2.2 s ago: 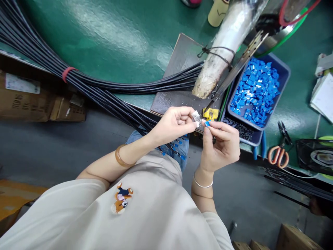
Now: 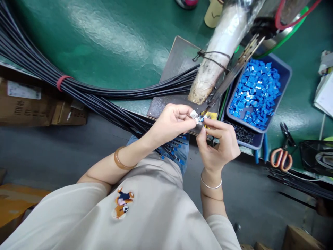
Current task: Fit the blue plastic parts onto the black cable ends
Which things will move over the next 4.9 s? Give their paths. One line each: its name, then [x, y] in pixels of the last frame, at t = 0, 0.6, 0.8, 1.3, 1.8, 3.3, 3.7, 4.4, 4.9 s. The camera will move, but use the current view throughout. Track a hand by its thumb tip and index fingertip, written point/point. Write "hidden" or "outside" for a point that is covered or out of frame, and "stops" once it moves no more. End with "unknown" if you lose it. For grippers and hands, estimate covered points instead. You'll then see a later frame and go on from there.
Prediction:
right hand: [202, 129]/[204, 134] [201, 130]/[203, 135] [201, 131]/[203, 136] [208, 131]/[210, 131] [205, 131]/[207, 129] [206, 129]/[205, 128] [206, 132]/[208, 131] [202, 128]/[202, 128] [204, 127]/[203, 128]

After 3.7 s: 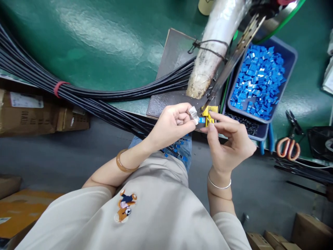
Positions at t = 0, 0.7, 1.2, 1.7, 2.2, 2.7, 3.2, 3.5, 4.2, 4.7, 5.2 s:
black cable with blue connector: [199, 120] [199, 117] [200, 116] [201, 115] [199, 118] [198, 121] [202, 114] [201, 115] [184, 171] hidden hidden
black cable with blue connector: hidden hidden hidden hidden hidden hidden hidden hidden hidden [184, 173] [196, 131]
thin silver solder wire: hidden hidden hidden hidden hidden hidden hidden hidden [225, 138] [234, 133] hidden
left hand: [198, 123]/[192, 123] [198, 119]/[192, 122] [197, 117]/[193, 121] [199, 115]/[196, 118] [201, 122]/[193, 122] [198, 124]/[193, 127] [199, 115]/[194, 120] [199, 117]/[194, 121] [178, 164]/[172, 165] [177, 170]/[172, 179] [196, 135]/[191, 135]
right hand: [207, 127]/[209, 126] [203, 123]/[203, 123] [205, 122]/[204, 123] [204, 123]/[203, 123] [205, 126]/[203, 125] [205, 125]/[203, 128] [205, 120]/[205, 122] [205, 122]/[203, 126] [246, 144]/[252, 147] [227, 145]/[236, 149] [204, 128]/[206, 130]

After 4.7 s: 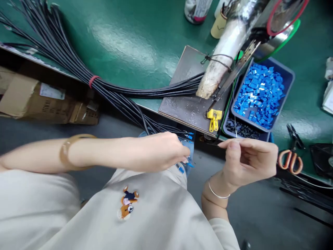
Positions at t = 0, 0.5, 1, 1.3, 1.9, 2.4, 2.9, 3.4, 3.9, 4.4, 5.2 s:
black cable with blue connector: [187, 162] [202, 128] [201, 127] [200, 126] [200, 129] [203, 124] [204, 124] [205, 119] [207, 112] [206, 113] [205, 118]
thin silver solder wire: [236, 128] hidden hidden hidden hidden hidden [217, 129] hidden hidden hidden hidden
left hand: [181, 159]/[176, 167] [201, 131]/[197, 131] [198, 128]/[193, 132] [197, 127]/[194, 132] [199, 131]/[194, 133] [202, 127]/[196, 127] [201, 127]/[200, 130] [204, 120]/[197, 126] [204, 113]/[198, 119] [204, 113]/[198, 120] [203, 119]/[198, 122]
right hand: [229, 139]/[237, 142] [209, 126]/[211, 127] [207, 130]/[207, 120] [204, 131]/[203, 122] [204, 132]/[202, 127] [204, 128]/[203, 126] [225, 131]/[226, 128] [207, 126]/[209, 125] [210, 120]/[210, 119] [209, 121]/[209, 119] [212, 123]/[212, 121]

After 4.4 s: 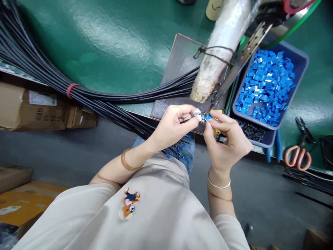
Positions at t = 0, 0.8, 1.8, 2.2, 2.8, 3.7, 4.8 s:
black cable with blue connector: [203, 117] [203, 123] [203, 125] [205, 119] stops
left hand: [201, 118]/[195, 125] [200, 125]/[195, 129] [201, 128]/[195, 133] [202, 121]/[195, 126] [203, 121]/[197, 125] [203, 119]/[200, 124] [204, 119]/[200, 126]
right hand: [207, 126]/[207, 125] [210, 129]/[210, 128] [225, 134]/[235, 129] [206, 128]/[208, 129] [207, 128]/[208, 132] [207, 126]/[207, 128] [207, 126]/[207, 128]

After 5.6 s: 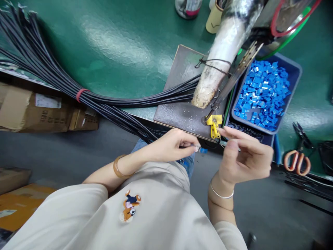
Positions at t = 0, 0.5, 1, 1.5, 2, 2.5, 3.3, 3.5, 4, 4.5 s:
black cable with stripped wires: hidden [183, 104] [191, 124] [185, 129] [199, 142] [185, 131] [193, 137] [192, 134] [193, 136] [193, 140]
thin silver solder wire: [217, 129] [238, 142] [268, 161] [247, 88] [244, 94] [216, 134] [205, 122] stops
small black plastic sleeve: hidden hidden hidden hidden [238, 130] [214, 148] [199, 136] [196, 136] [196, 136] [195, 140]
left hand: [198, 150]/[196, 154] [183, 104]/[187, 102] [185, 129]/[189, 126] [186, 131]/[187, 131] [194, 145]/[194, 148] [187, 132]/[182, 133] [200, 143]/[188, 145] [197, 136]/[186, 141] [201, 142]/[185, 147] [199, 148]/[186, 150]

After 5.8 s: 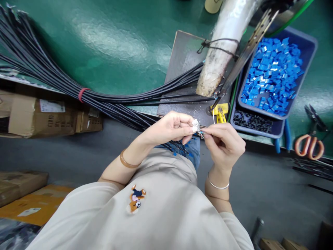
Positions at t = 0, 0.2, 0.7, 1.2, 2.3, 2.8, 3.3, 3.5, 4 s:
black cable with stripped wires: [198, 129] [199, 135] [202, 130] [202, 130] [203, 127] stops
thin silver solder wire: [213, 115] [209, 113] [213, 114] [213, 114] [226, 105] [221, 108] [219, 109] [219, 110] [218, 112]
small black plastic sleeve: [201, 130] [202, 137] [205, 129] [204, 129] hidden hidden hidden hidden hidden
left hand: [202, 135]/[194, 136] [204, 141]/[195, 141] [203, 130]/[199, 133] [203, 130]/[196, 133] [206, 133]/[202, 132] [208, 127]/[201, 128] [209, 128]/[201, 130] [210, 130]/[202, 133] [212, 133]/[203, 132]
right hand: [204, 133]/[201, 130] [200, 135]/[200, 136] [207, 132]/[206, 128] [207, 130]/[206, 130] [207, 137]/[207, 126] [211, 130]/[217, 120] [209, 127]/[213, 120] [208, 127]/[211, 122] [207, 128]/[213, 125]

